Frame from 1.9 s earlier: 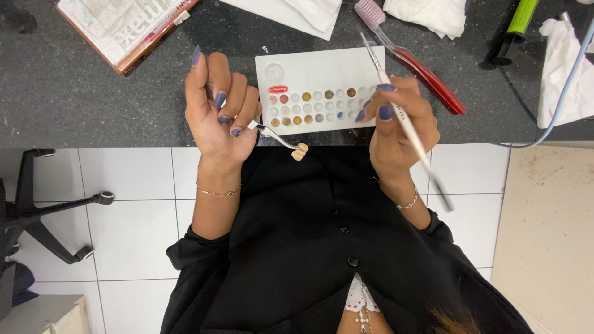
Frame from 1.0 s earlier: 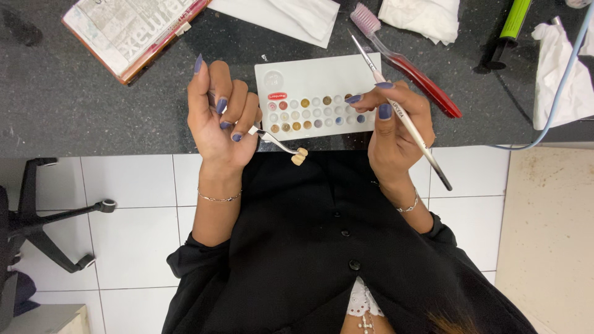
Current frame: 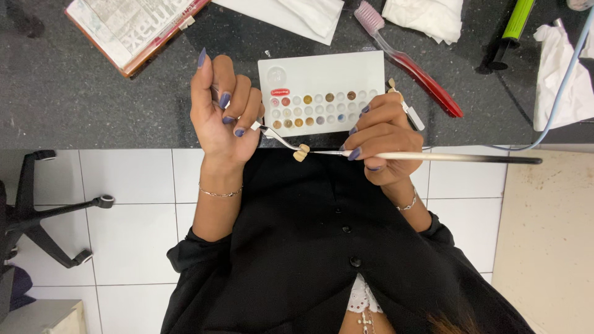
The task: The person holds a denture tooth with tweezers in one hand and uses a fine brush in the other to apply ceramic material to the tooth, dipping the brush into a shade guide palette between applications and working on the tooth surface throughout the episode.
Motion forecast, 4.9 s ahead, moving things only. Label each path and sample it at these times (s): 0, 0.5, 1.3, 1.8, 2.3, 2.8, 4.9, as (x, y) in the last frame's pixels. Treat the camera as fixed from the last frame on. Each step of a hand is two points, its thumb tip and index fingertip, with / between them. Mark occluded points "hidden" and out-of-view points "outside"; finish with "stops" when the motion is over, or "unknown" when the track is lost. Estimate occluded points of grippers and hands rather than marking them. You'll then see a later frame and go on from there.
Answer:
right hand: (369, 166)/(356, 153) (358, 166)/(350, 153) (357, 163)/(350, 151) stops

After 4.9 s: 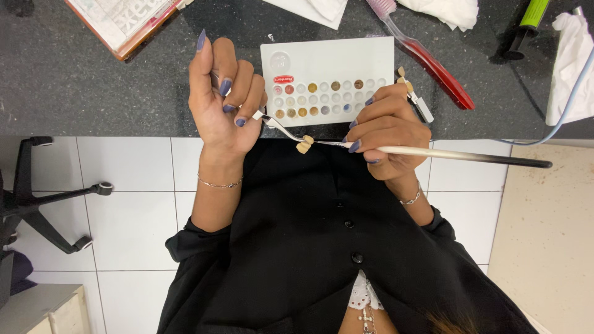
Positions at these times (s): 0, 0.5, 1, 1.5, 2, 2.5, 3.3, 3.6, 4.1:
fine white brush with black end: (432, 153) (435, 152) (434, 152) (428, 158) (429, 156) (429, 156) (431, 156) (468, 133) (450, 113)
right hand: (365, 158)/(358, 145) (367, 157)/(360, 145) (365, 158)/(358, 147) (365, 166)/(354, 150) (359, 164)/(353, 151) (361, 163)/(355, 149) (366, 165)/(357, 150) (437, 129)/(431, 119) (437, 105)/(444, 99)

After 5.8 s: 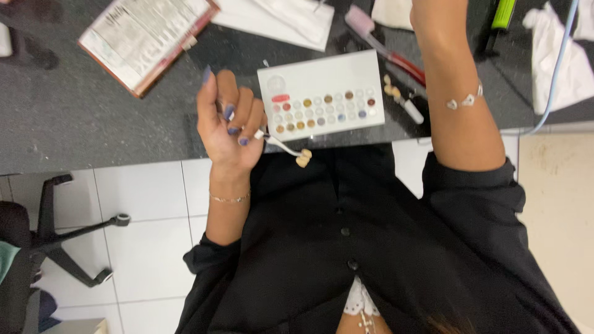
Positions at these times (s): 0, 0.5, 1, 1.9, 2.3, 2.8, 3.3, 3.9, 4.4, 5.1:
fine white brush with black end: hidden hidden hidden (450, 92) (404, 90) (400, 99) (393, 96) (408, 82) (467, 66) (462, 61)
left hand: (204, 76)/(225, 116) (205, 76)/(224, 114) (200, 75)/(222, 119) (194, 74)/(219, 117) (193, 74)/(218, 117) (194, 74)/(219, 117) (192, 74)/(218, 117) (195, 73)/(219, 115) stops

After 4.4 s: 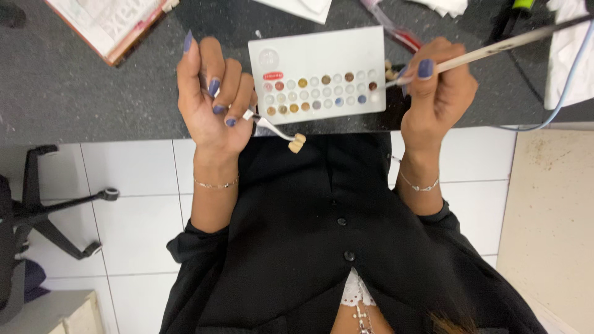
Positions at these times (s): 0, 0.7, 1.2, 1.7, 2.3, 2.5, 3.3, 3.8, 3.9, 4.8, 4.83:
fine white brush with black end: (483, 52) (477, 46) (475, 45) (487, 80) (417, 146) (415, 145) (415, 142) (413, 146) (415, 146) (408, 150) (408, 150)
right hand: (425, 64)/(411, 71) (419, 63)/(410, 75) (417, 63)/(408, 78) (455, 72)/(438, 73) (360, 153)/(354, 138) (357, 154)/(351, 139) (356, 155)/(350, 138) (355, 158)/(348, 140) (354, 159)/(348, 142) (351, 165)/(345, 147) (350, 165)/(344, 147)

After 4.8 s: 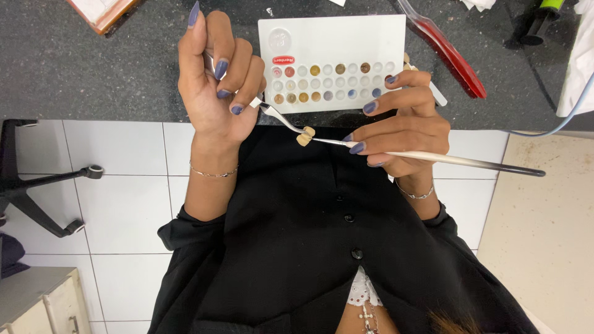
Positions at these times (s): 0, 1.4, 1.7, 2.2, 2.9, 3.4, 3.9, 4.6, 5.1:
fine white brush with black end: (428, 156) (422, 162) (461, 130) (454, 130) (451, 128) (451, 126) (459, 124) (412, 108) (399, 106)
curved metal tweezers: (255, 102) (255, 102) (253, 103) (249, 103) (252, 89) (239, 97) (243, 94) (244, 91) (247, 95)
beige ceramic denture teeth: (305, 136) (306, 136) (304, 143) (302, 152) (326, 125) (291, 159) (292, 156) (295, 153) (301, 154)
right hand: (367, 167)/(359, 147) (366, 174)/(356, 155) (422, 132)/(404, 122) (406, 128)/(395, 118) (399, 122)/(387, 112) (400, 119)/(388, 111) (410, 109)/(399, 102) (390, 99)/(379, 85) (371, 102)/(370, 93)

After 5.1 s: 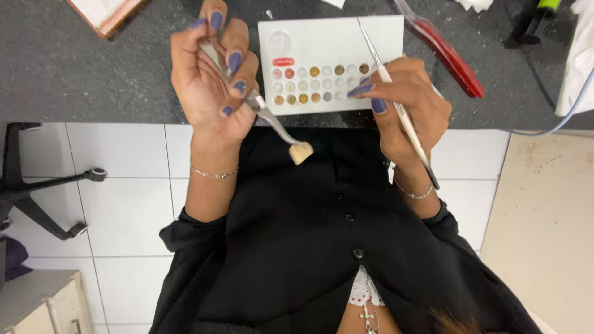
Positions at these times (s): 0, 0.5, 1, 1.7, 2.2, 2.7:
fine white brush with black end: (398, 104) (396, 107) (360, 86) (468, 83) (505, 72) (498, 61)
left hand: (196, 20)/(212, 44) (195, 16)/(212, 42) (198, 18)/(215, 43) (187, 13)/(209, 43) stops
right hand: (370, 99)/(369, 91) (361, 99)/(367, 93) (316, 113)/(336, 83) (450, 83)/(444, 51) (464, 59)/(455, 44) (454, 49)/(467, 39)

